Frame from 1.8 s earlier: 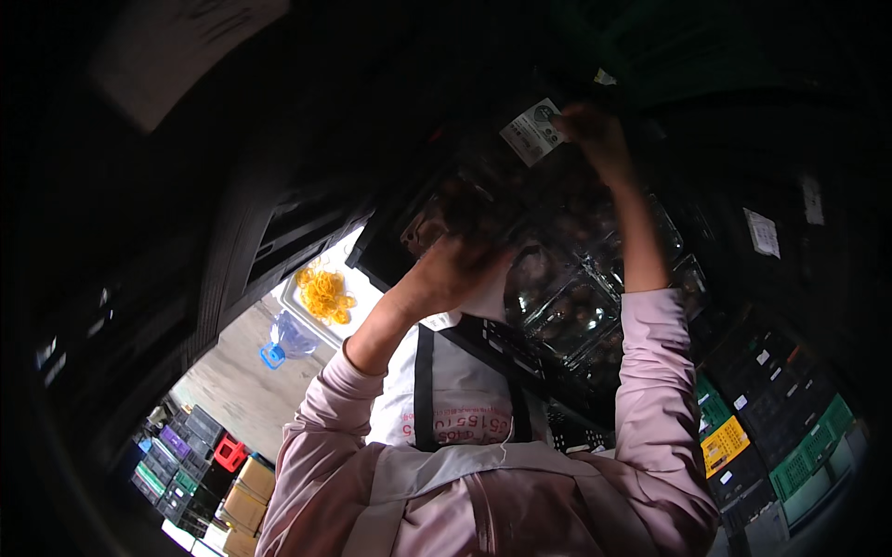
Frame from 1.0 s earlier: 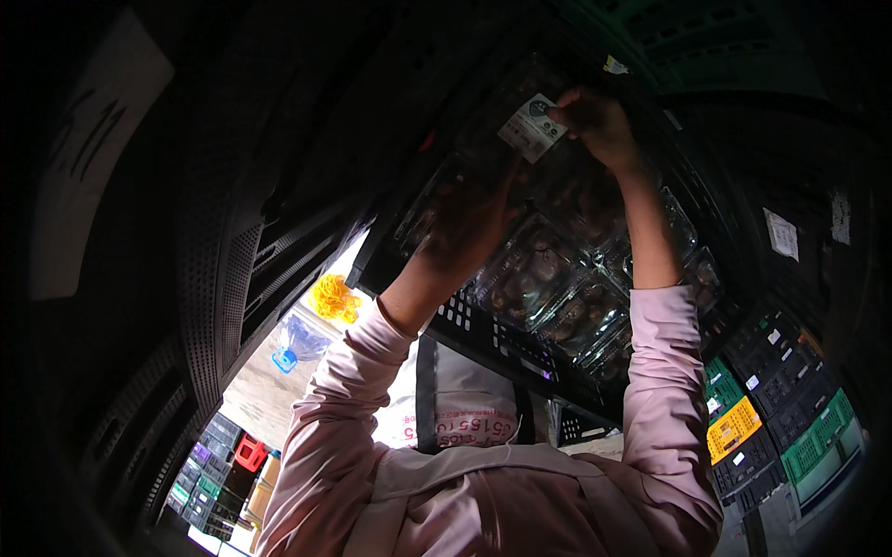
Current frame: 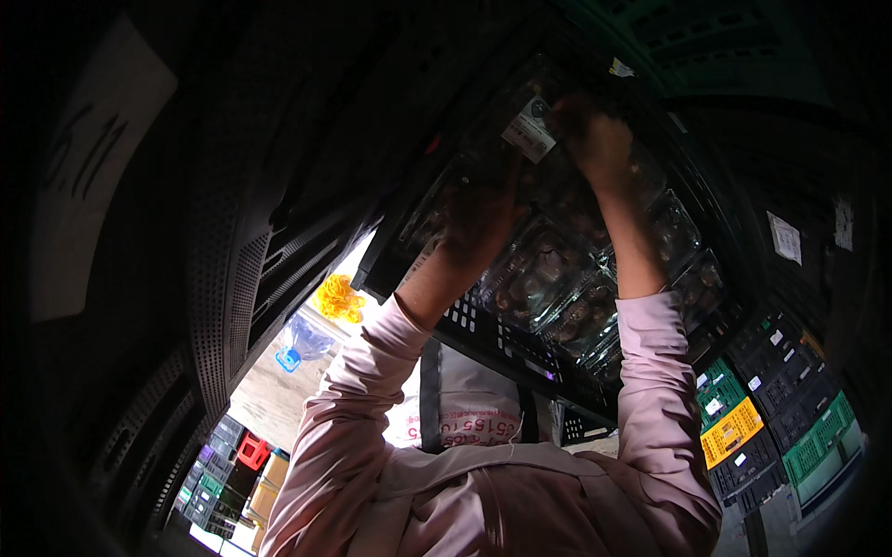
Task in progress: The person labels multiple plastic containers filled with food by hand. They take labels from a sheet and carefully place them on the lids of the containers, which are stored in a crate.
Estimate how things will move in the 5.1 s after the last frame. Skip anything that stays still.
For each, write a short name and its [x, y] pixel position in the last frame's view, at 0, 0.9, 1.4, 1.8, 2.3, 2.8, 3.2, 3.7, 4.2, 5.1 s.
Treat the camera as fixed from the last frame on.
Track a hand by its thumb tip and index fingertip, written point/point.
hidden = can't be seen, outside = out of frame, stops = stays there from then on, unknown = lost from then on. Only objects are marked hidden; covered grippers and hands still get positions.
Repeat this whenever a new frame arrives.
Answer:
white label backing strip: hidden [510, 228] [514, 272] [534, 260] [518, 301] [532, 305] [534, 297] [535, 298] [545, 280] [525, 329]
white printed sticker label: hidden hidden [518, 342] [518, 351] [616, 216] [603, 192] stops
left hand: [521, 209]/[516, 148] [485, 201]/[461, 164] [527, 319]/[524, 293] [526, 287]/[531, 267] [501, 286]/[515, 280] [547, 256]/[589, 222] [539, 252]/[581, 204] [541, 249]/[578, 202] [550, 236]/[555, 189] [532, 366]/[533, 347]
right hand: [553, 117]/[563, 110] [500, 275]/[496, 269] [532, 302]/[542, 291] [536, 311]/[544, 312] [631, 196]/[636, 191] [612, 174]/[619, 168] [611, 171]/[617, 166] [610, 173]/[619, 168] [644, 167]/[636, 168] [547, 369]/[555, 363]

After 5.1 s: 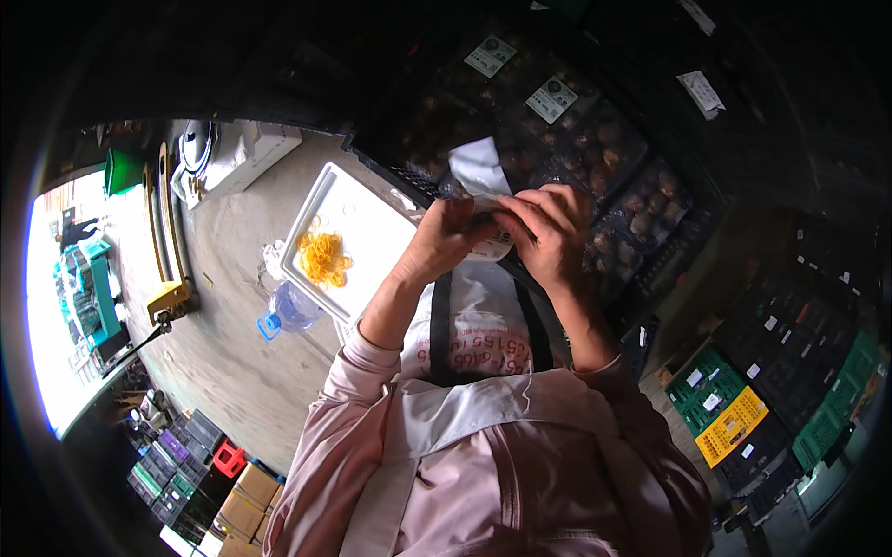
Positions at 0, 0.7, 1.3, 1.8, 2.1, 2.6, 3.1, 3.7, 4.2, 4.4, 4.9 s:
white label backing strip: [482, 178] [459, 192] [453, 162] [467, 172] [468, 168] [466, 166] [461, 163] [337, 243] hidden hidden hidden
white printed sticker label: [486, 230] [471, 240] hidden hidden hidden [470, 228] [466, 225] [463, 137] [448, 142] stops
left hand: [494, 230]/[495, 217] [472, 218]/[491, 218] [461, 187]/[476, 198] [462, 197]/[468, 210] [464, 189]/[468, 209] [461, 186]/[471, 204] [451, 182]/[464, 203] [296, 249]/[311, 253] [395, 211]/[401, 184] [434, 190]/[440, 168] [449, 196]/[445, 174]
right hand: [504, 214]/[510, 200] [487, 226]/[488, 214] [473, 212]/[480, 195] [484, 218]/[488, 215] [485, 217]/[487, 213] [477, 211]/[483, 205] [479, 207]/[481, 199] [478, 126]/[486, 121] [458, 132]/[464, 123] [461, 135]/[467, 127] [467, 138]/[468, 129]

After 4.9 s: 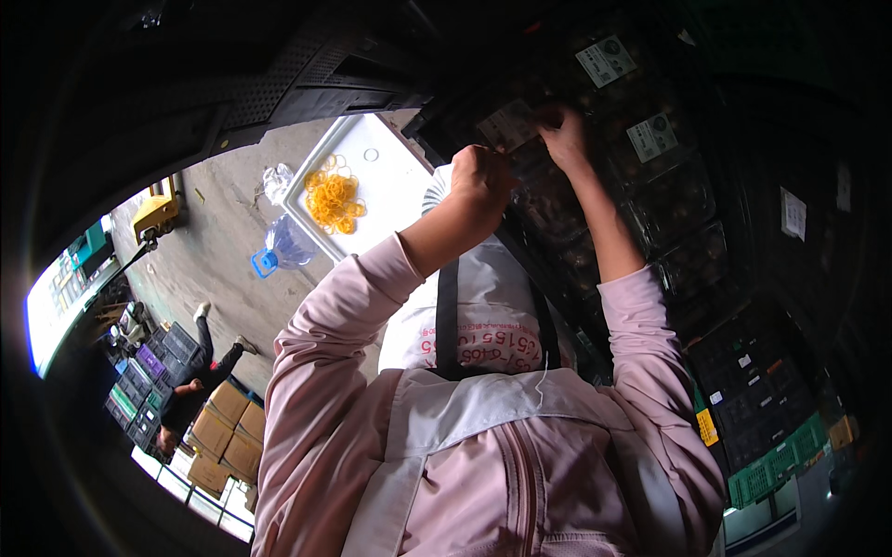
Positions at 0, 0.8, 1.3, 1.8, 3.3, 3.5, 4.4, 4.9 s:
white label backing strip: hidden hidden [473, 225] [454, 293] [497, 230] [500, 234] [427, 229] [463, 229]
white printed sticker label: hidden hidden hidden [445, 325] hidden hidden [565, 196] [571, 189]
left hand: [500, 188]/[500, 161] [486, 134]/[468, 109] [453, 264]/[413, 191] [455, 326]/[454, 312] [516, 261]/[512, 253] [523, 244]/[521, 260] [398, 213]/[424, 220] [449, 213]/[461, 231]
right hand: [529, 121]/[533, 111] [536, 154]/[520, 168] [472, 255]/[471, 243] [465, 254]/[476, 255] [537, 258]/[546, 249] [536, 259]/[543, 253] [578, 187]/[588, 181] [581, 180]/[591, 175]

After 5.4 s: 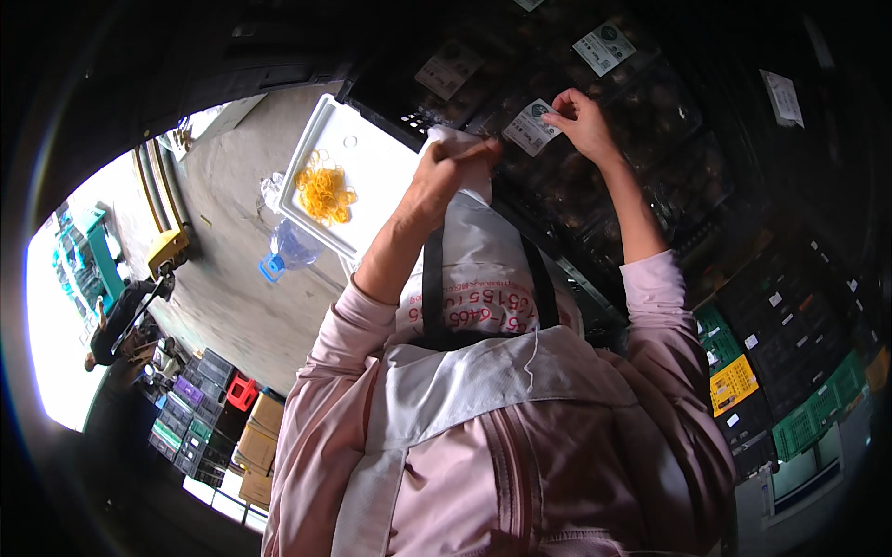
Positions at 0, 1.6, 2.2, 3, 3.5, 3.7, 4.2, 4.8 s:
white label backing strip: [467, 164] [480, 142] [422, 167] [445, 197] [375, 200] [380, 201] [405, 194] [438, 204]
white printed sticker label: [532, 127] [536, 128] [515, 113] stops
white printed sticker label: hidden hidden [441, 223] [488, 255] [574, 166] [574, 167] [571, 164] [567, 160]
left hand: [483, 148]/[481, 148] [495, 122]/[508, 126] [455, 233]/[460, 219] [414, 180]/[440, 170] [356, 189]/[381, 173] [357, 186]/[383, 171] [382, 179]/[412, 169] [416, 182]/[451, 177]
right hand: [541, 116]/[551, 109] [540, 108]/[539, 108] [453, 205]/[458, 188] [526, 263]/[532, 259] [580, 161]/[592, 151] [580, 160]/[592, 151] [579, 157]/[590, 149] [575, 156]/[588, 136]

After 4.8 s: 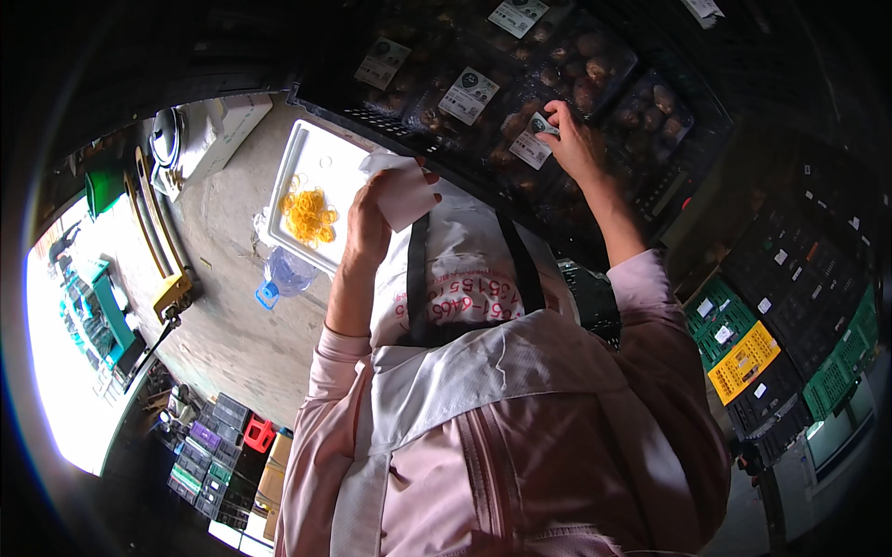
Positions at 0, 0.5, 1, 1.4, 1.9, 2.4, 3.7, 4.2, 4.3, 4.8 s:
white label backing strip: [404, 192] [408, 186] [405, 158] [406, 212] [429, 191] [457, 145] [470, 80] [491, 71] [491, 71] [492, 62]
white printed sticker label: hidden hidden [413, 211] [407, 258] [442, 235] hidden [582, 83] [582, 79] [580, 77] [585, 67]
left hand: [380, 173]/[413, 165] [382, 169]/[415, 160] [410, 211]/[419, 168] [421, 267]/[423, 248] [436, 197]/[466, 199] [453, 153]/[472, 135] [524, 103]/[545, 101] [542, 86]/[565, 83] [540, 85]/[565, 82] [539, 75]/[559, 70]
right hand: [541, 135]/[549, 113] [525, 128]/[522, 133] [429, 198]/[431, 187] [409, 245]/[410, 228] [459, 214]/[460, 205] [493, 185]/[496, 182] [585, 80]/[597, 71] [583, 78]/[598, 59] [584, 79]/[598, 55] [610, 57]/[599, 59]

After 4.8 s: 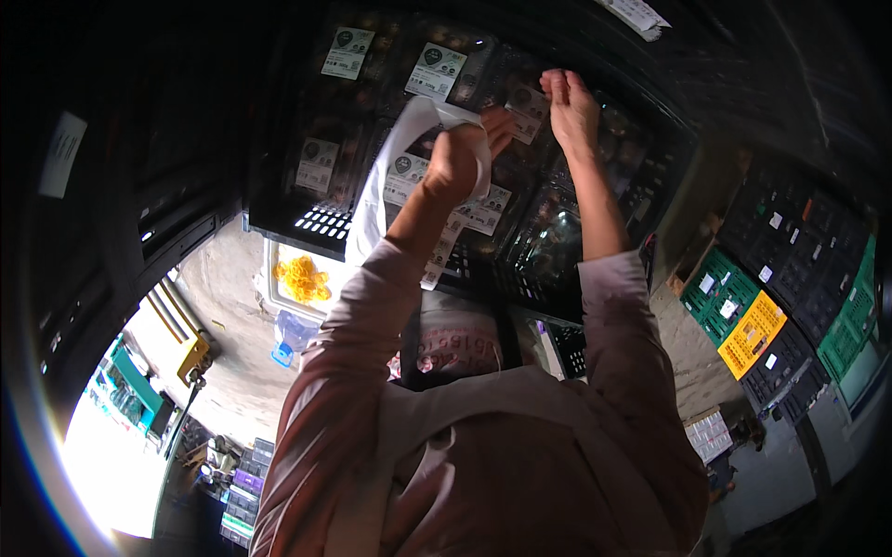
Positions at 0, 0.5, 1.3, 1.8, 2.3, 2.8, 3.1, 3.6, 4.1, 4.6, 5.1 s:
white label backing strip: [425, 123] [416, 167] [468, 248] [470, 227] [441, 201] [443, 198] [445, 198] [440, 194] [450, 202] [452, 203] [412, 220]
white printed sticker label: hidden [447, 241] [491, 304] [488, 291] [496, 285] [497, 281] [501, 284] [512, 286] [513, 291] [512, 285] [598, 237]
left hand: [475, 128]/[498, 110] [455, 256]/[459, 218] [482, 317]/[497, 288] [473, 258]/[491, 240] [487, 258]/[493, 239] [481, 241]/[498, 230] [498, 244]/[515, 234] [506, 247]/[524, 246] [501, 242]/[526, 239] [498, 245]/[523, 249] [385, 212]/[409, 201]
right hand: [550, 80]/[540, 83] [470, 208]/[479, 184] [494, 307]/[501, 305] [517, 316]/[519, 315] [503, 278]/[511, 265] [513, 266]/[515, 262] [514, 265]/[520, 257] [525, 267]/[528, 259] [520, 272]/[525, 257] [529, 271]/[525, 264] [625, 223]/[633, 212]

